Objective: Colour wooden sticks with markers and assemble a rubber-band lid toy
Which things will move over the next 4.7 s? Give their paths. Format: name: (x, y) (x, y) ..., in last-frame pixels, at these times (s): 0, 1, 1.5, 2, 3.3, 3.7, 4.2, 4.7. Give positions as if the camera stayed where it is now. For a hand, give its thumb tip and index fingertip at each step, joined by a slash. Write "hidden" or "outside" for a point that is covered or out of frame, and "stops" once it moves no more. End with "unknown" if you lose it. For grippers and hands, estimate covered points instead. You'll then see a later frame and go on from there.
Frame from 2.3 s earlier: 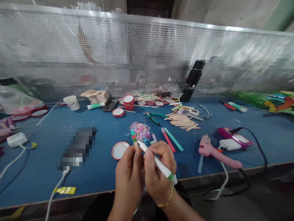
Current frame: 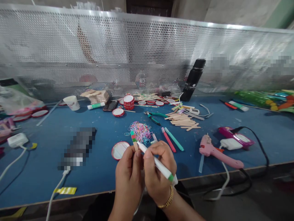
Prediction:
white marker with green end: (156, 161) (155, 160) (157, 161) (155, 161) (157, 152) (154, 152) (156, 148) (158, 150)
left hand: (141, 150)/(143, 159) (141, 149)/(143, 159) (140, 150)/(144, 157) (141, 151)/(143, 161) (140, 151)/(146, 153) (138, 151)/(135, 139) (141, 150)/(139, 141) (144, 150)/(145, 146)
right hand: (149, 151)/(148, 157) (148, 152)/(147, 156) (150, 152)/(148, 156) (147, 152)/(147, 156) (149, 146)/(145, 141) (146, 145)/(143, 139) (143, 142)/(146, 138) (144, 142)/(149, 138)

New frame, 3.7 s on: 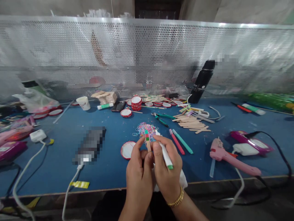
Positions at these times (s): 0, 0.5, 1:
left hand: (148, 150)/(145, 138) (151, 149)/(148, 140) (153, 149)/(154, 145)
right hand: (156, 144)/(153, 139) (152, 142)/(156, 138) (154, 141)/(159, 137)

